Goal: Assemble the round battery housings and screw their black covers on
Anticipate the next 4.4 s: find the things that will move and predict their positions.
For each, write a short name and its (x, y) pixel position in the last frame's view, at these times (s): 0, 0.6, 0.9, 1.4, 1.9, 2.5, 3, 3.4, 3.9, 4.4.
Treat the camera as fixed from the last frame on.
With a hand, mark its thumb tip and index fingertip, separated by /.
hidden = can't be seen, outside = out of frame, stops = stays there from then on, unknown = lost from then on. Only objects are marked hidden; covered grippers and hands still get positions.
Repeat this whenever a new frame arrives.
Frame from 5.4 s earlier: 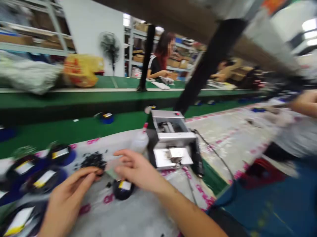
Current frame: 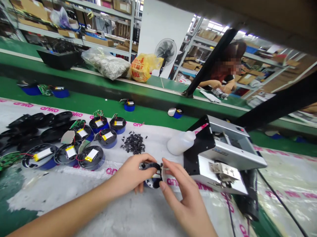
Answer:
round blue and black battery housing: (153, 175) (149, 175) (148, 174) (155, 176) (154, 176) (152, 177) (149, 173) (151, 178) (166, 187) (165, 191)
round black cover: outside outside outside outside outside outside (51, 202) (119, 219) outside (187, 201)
left hand: (158, 169)/(159, 166) (152, 195)/(156, 167) (154, 185)/(158, 167) (157, 173)/(157, 164) (158, 174)/(157, 164) (161, 177)/(160, 167) (155, 196)/(158, 168) (159, 177)/(159, 168) (177, 191)/(162, 178) (176, 189)/(166, 179)
right hand: (162, 180)/(161, 161) (156, 180)/(148, 173) (156, 184)/(145, 178) (158, 179)/(155, 167) (158, 178)/(155, 167) (157, 184)/(152, 174) outside unknown

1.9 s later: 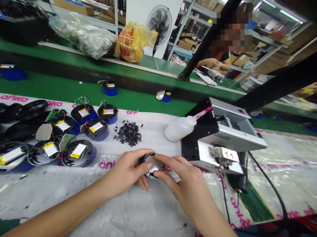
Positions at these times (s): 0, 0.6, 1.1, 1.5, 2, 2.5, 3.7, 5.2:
round blue and black battery housing: (153, 166) (151, 167) (147, 164) (150, 168) (165, 175) (165, 180) (161, 180) (169, 179)
round black cover: outside outside (32, 210) (117, 217) (233, 228) (187, 187) (168, 181) (166, 178)
black electric screwdriver: (241, 172) (241, 172) (241, 172) (241, 172) (241, 172) (241, 172) hidden (249, 166)
left hand: (157, 164)/(155, 153) (160, 167)/(158, 156) (154, 186)/(156, 158) (158, 168)/(157, 157) (177, 179)/(161, 166) (176, 178)/(165, 168) (158, 180)/(167, 169) (184, 182)/(172, 169)
right hand: (157, 169)/(153, 157) (156, 176)/(150, 165) outside unknown

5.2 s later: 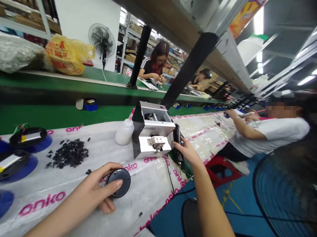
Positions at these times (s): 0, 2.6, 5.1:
round blue and black battery housing: (117, 183) (134, 179) (134, 179)
round black cover: (119, 183) (132, 177) (130, 177)
black electric screwdriver: (177, 144) (165, 162) hidden
left hand: (127, 178)/(123, 172) (135, 173)/(138, 167) (138, 197)/(137, 165)
right hand: (175, 136)/(175, 138) (181, 152)/(165, 144) unknown

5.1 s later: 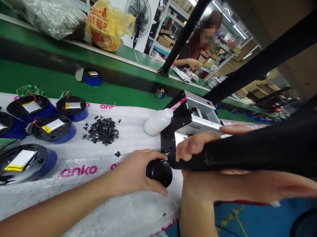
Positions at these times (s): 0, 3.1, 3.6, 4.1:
round blue and black battery housing: (159, 173) outside outside hidden
left hand: (171, 200)/(169, 162) outside unknown

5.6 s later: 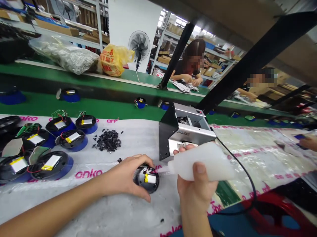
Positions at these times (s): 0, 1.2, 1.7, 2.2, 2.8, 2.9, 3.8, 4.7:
white glue bottle with pink nozzle: (201, 163) (211, 158) (148, 130) (150, 130) stops
left hand: (152, 202)/(154, 169) (160, 201)/(165, 153) unknown
right hand: (198, 158)/(210, 143) (243, 155)/(215, 141) (176, 139)/(145, 117) (183, 203)/(177, 197) (134, 159)/(139, 159) (139, 157)/(142, 160) (152, 170)/(147, 167) (160, 167)/(157, 170)

